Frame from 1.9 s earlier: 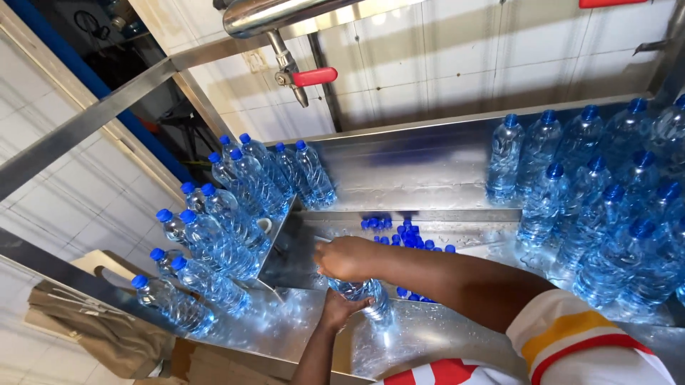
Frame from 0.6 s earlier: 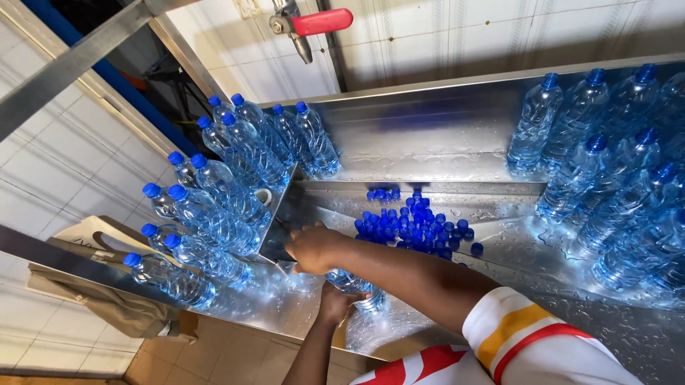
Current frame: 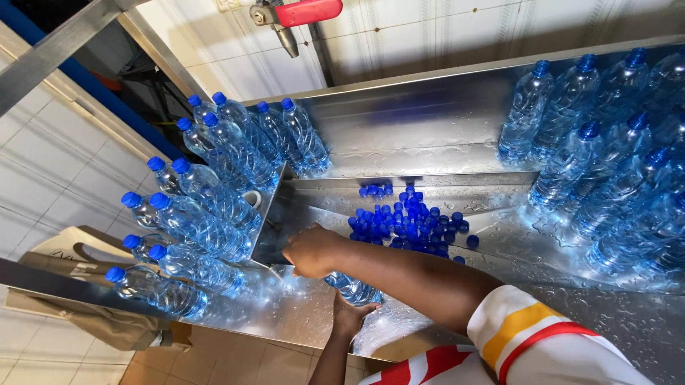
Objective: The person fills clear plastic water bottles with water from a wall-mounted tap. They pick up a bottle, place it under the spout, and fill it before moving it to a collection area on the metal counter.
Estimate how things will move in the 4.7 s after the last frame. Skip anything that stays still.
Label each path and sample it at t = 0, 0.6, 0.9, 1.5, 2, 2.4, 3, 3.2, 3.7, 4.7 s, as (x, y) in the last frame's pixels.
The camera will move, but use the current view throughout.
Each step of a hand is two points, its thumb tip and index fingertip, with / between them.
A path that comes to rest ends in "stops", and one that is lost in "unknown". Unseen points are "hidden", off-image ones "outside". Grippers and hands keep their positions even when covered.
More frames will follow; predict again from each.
clear plastic water bottle: (349, 284) (347, 282) (348, 283) (354, 283) (351, 252) (313, 141) (320, 162) (332, 196) (357, 256) (349, 281)
red tap lever: (308, 11) (308, 11) (308, 11) (308, 11) (308, 11) (292, 3) (315, 13) stops
blue bottle cap: hidden hidden hidden hidden hidden hidden (348, 62) (347, 118) (345, 227) hidden
left hand: (382, 302)/(334, 288) (380, 298)/(352, 281) (381, 303)/(357, 279) (368, 298)/(330, 256) (373, 245)/(341, 226) (337, 145)/(305, 134) (340, 166)/(302, 151) (355, 207)/(325, 187) (384, 254)/(358, 238) (364, 289)/(356, 266)
right hand: (295, 276)/(298, 267) (295, 271)/(302, 265) (291, 269)/(298, 263) (288, 245)/(278, 247) (328, 120)/(328, 120) outside/(317, 2) (323, 60)/(334, 31) (321, 149)/(324, 139) (356, 211)/(363, 209) (388, 242)/(397, 251)

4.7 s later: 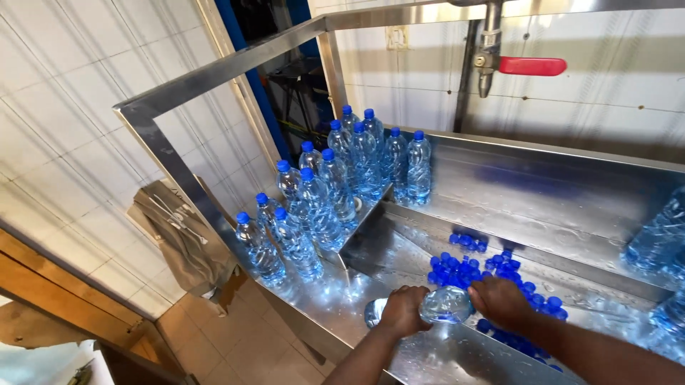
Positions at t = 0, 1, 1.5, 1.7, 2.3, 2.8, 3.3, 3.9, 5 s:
clear plastic water bottle: (423, 307) (275, 255) (278, 250) stops
clear plastic water bottle: outside outside outside outside outside outside (514, 290) (467, 305) (463, 306)
pile of blue bottle caps: (495, 291) (495, 291) (495, 291) (505, 288) (540, 305) (557, 306) stops
left hand: (428, 324)/(428, 299) (300, 264)/(262, 262) unknown
right hand: (468, 290)/(473, 303) (309, 275)/(308, 271) (415, 300)/(414, 290) (418, 274)/(417, 258) (559, 283)/(552, 282) outside (524, 259)/(527, 265) (451, 261)/(451, 269) (451, 258)/(448, 263)

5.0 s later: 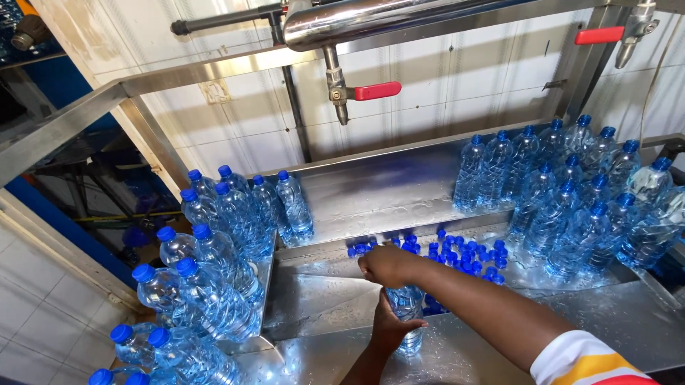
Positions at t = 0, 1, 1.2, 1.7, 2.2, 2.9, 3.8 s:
clear plastic water bottle: (404, 310) (400, 293) (367, 232) (347, 191) (367, 241) (361, 320) (341, 351)
red tap lever: (377, 91) (377, 91) (384, 83) (381, 57) (390, 87) stops
blue bottle cap: hidden (383, 176) (381, 146) (376, 71) (378, 157) (382, 274) hidden
left hand: (429, 319)/(391, 278) (413, 285)/(391, 262) (383, 230)/(351, 221) (361, 187)/(322, 178) (378, 243)/(345, 230) (373, 316)/(345, 303) (356, 356)/(343, 326)
right hand: (372, 275)/(373, 281) (364, 176)/(363, 177) (372, 95)/(370, 110) (362, 60)/(367, 50) (350, 192)/(352, 193) (377, 281)/(373, 272) (370, 301)/(388, 323)

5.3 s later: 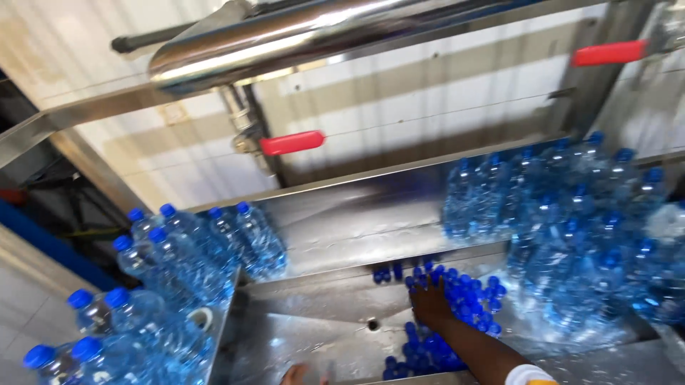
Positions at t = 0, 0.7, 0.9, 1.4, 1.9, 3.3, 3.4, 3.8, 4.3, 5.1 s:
clear plastic water bottle: (459, 200) (465, 201) (458, 226) outside outside outside outside outside (330, 340) (286, 248)
red tap lever: (292, 142) (292, 142) (292, 142) (292, 142) (292, 142) (292, 142) (292, 142) (292, 142) (292, 142) (277, 102)
pile of blue bottle caps: (452, 315) (461, 331) stops
blue bottle cap: hidden hidden hidden (350, 346) hidden hidden hidden hidden (335, 186) (294, 89)
left hand: (338, 353)/(322, 344) (370, 355)/(355, 337) (379, 358)/(366, 339) outside/(350, 350) outside/(348, 354) outside/(342, 354) outside/(354, 360) outside/(350, 361) (356, 324)/(318, 304) (312, 241)/(258, 234)
right hand: (412, 304)/(410, 295) (433, 177)/(436, 173) (421, 216)/(420, 214) (346, 365)/(339, 353) (297, 355)/(294, 337) (319, 379)/(322, 373) (320, 381)/(320, 373) (318, 374)/(317, 377) (309, 185)/(312, 187) (273, 80)/(276, 82)

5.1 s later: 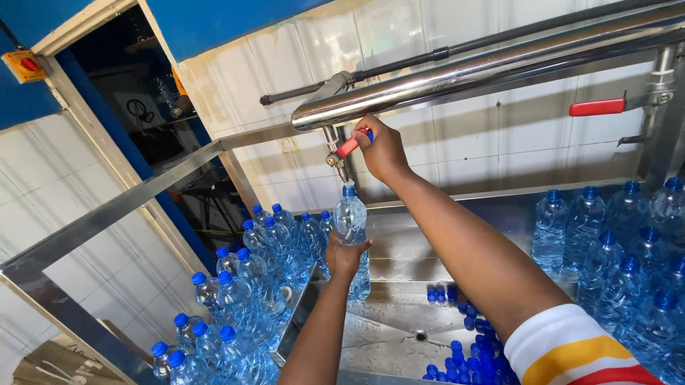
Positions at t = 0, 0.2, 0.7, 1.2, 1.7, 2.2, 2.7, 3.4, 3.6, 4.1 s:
clear plastic water bottle: (352, 240) (350, 243) (373, 323) (377, 355) (391, 367) (386, 383) outside outside outside outside
red tap lever: (352, 143) (362, 159) stops
blue bottle cap: (369, 136) (389, 172) (371, 267) (387, 314) (420, 325) hidden hidden (213, 368) (208, 364) (208, 364)
left hand: (372, 241)/(336, 232) (369, 245)/(334, 235) (390, 330)/(364, 315) (396, 367)/(369, 346) (413, 374)/(393, 356) outside/(386, 371) outside/(353, 377) outside outside (382, 382)/(364, 366)
right hand: (356, 130)/(358, 132) (375, 167)/(377, 170) (367, 271)/(361, 259) (392, 320)/(379, 305) (410, 313)/(421, 316) (413, 327)/(423, 341) (402, 352)/(401, 345) outside (424, 383)/(431, 364) (463, 370)/(458, 366)

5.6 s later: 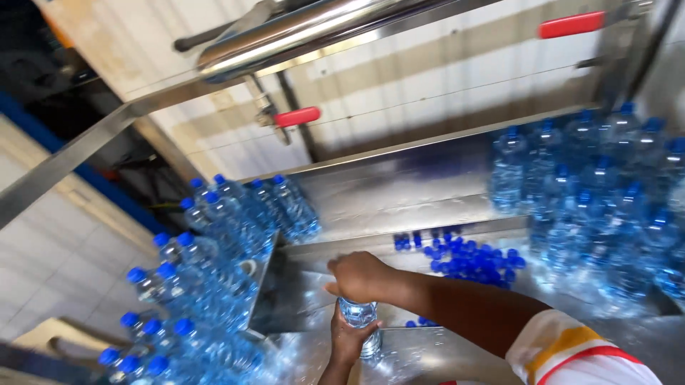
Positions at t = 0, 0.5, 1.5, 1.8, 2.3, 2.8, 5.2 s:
clear plastic water bottle: (361, 318) (343, 331) (346, 328) (340, 310) (350, 309) (327, 299) (297, 252)
left hand: (383, 321)/(352, 294) (362, 336)/(346, 307) (357, 332)/(340, 298) (306, 325)/(337, 320) (304, 318)/(325, 321) (287, 320)/(287, 315) (361, 276)/(366, 284)
right hand: (327, 285)/(333, 272) (310, 302)/(300, 308) (329, 306)/(322, 303) (349, 279)/(340, 272) (384, 260)/(385, 256) (365, 244)/(376, 254) (582, 202)/(581, 195)

